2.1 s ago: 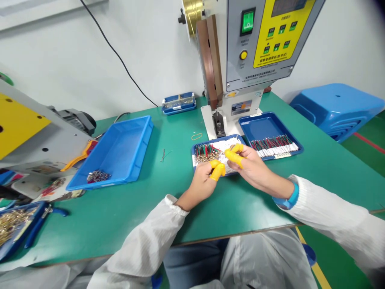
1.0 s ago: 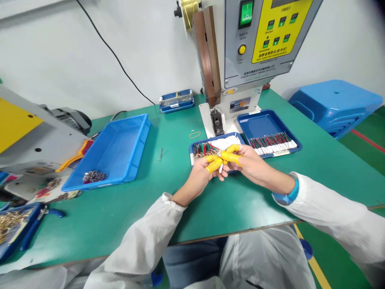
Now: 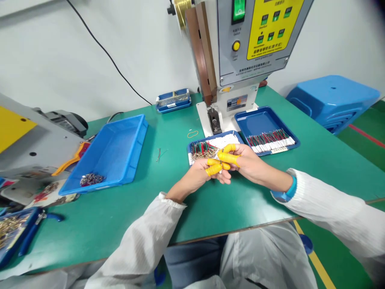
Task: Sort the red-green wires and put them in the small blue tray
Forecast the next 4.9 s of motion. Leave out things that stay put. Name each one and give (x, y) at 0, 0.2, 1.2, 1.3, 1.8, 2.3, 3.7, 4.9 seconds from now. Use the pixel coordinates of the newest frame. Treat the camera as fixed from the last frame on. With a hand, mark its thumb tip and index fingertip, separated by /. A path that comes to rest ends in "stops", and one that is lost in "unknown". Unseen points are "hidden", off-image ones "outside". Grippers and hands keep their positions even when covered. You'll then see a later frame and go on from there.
bunch of wires with white sleeves: (218, 159) (219, 159) (221, 158) (220, 156) (268, 127) (272, 127) (266, 139) hidden
left hand: (223, 167)/(227, 172) (223, 168)/(227, 172) (223, 164)/(225, 171) (224, 163)/(225, 168) (215, 154)/(221, 151) (217, 154)/(219, 147) (220, 157)/(223, 156) (221, 159)/(224, 157)
right hand: (220, 157)/(223, 159) (220, 157)/(223, 158) (220, 154)/(224, 156) (221, 152)/(224, 154) (263, 123)/(265, 121) (271, 120)/(273, 112) (264, 134)/(262, 129) (259, 122)/(258, 136)

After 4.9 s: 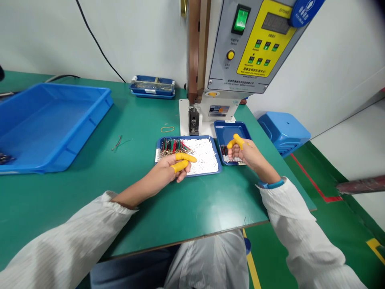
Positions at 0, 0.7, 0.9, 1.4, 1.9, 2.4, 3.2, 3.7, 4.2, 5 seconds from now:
right hand: (234, 135)/(230, 148) (236, 133)/(229, 145) (236, 134)/(231, 149) (231, 142)/(232, 144) (231, 148)/(232, 143) (230, 158)/(230, 149) (236, 157)/(233, 152) (237, 156)/(233, 150) (235, 157)/(232, 152) (238, 150)/(236, 146)

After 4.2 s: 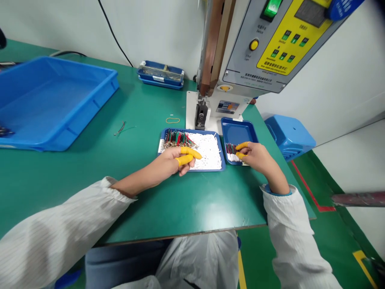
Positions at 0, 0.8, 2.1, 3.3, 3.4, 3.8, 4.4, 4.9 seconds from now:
right hand: (239, 157)/(236, 151) (244, 150)/(241, 145) (235, 149)/(234, 133) (238, 142)/(236, 126) (253, 131)/(250, 120) (257, 134)/(253, 144) (257, 151)/(257, 148) (256, 149)/(253, 146)

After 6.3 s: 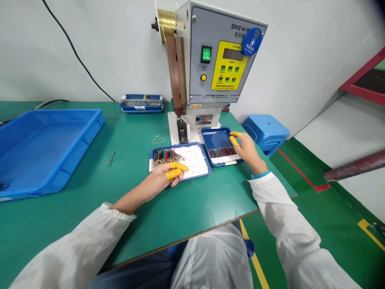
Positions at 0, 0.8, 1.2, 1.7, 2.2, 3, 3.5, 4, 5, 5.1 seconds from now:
left hand: (183, 170)/(186, 170) (152, 159)/(154, 143) (161, 164)/(167, 149) (171, 171)/(176, 154) (174, 172)/(177, 159) (173, 158)/(177, 152) (187, 166)/(193, 162) (197, 167)/(193, 175) (194, 167)/(189, 180) (194, 165)/(190, 178)
right hand: (232, 139)/(229, 134) (206, 145)/(203, 132) (181, 165)/(169, 158) (184, 161)/(171, 157) (178, 167)/(172, 161) (186, 157)/(184, 155) (194, 156)/(198, 169) (194, 165)/(200, 173) (213, 140)/(214, 155) (204, 150)/(207, 166)

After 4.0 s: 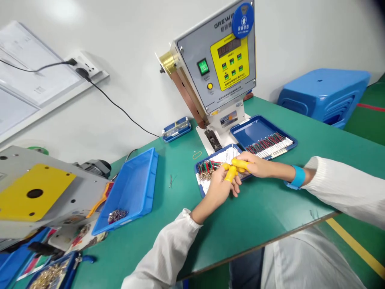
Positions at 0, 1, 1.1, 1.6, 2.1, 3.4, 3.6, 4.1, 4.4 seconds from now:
bunch of red-green wires with bare leads: (231, 167) (233, 164) (233, 163) (236, 168) (239, 169) (230, 161) (231, 160) (231, 157) (233, 160)
left hand: (238, 168)/(237, 176) (234, 168)/(234, 182) (233, 167)/(235, 180) (240, 172)/(237, 187) (243, 177)/(243, 192) (232, 165)/(237, 169) (234, 165)/(239, 170) (234, 163)/(241, 166) (239, 167)/(243, 173)
right hand: (233, 166)/(244, 172) (244, 135)/(252, 150) (238, 149)/(249, 164) (238, 167)/(255, 171) (238, 152)/(232, 151) (231, 154)/(231, 148) (233, 147)/(233, 141) (230, 153)/(230, 149) (231, 152)/(231, 148)

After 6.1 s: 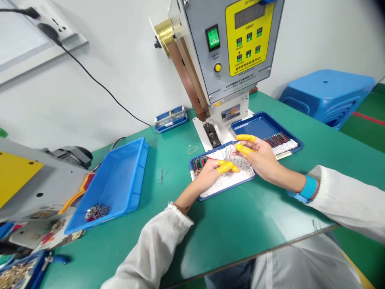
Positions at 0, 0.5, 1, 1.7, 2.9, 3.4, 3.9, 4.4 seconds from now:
right hand: (237, 148)/(238, 139) (239, 145)/(242, 132) (242, 144)/(244, 130) (239, 147)/(240, 135) (239, 149)/(234, 142) (237, 149)/(235, 143) (235, 157)/(231, 149) (237, 148)/(238, 142)

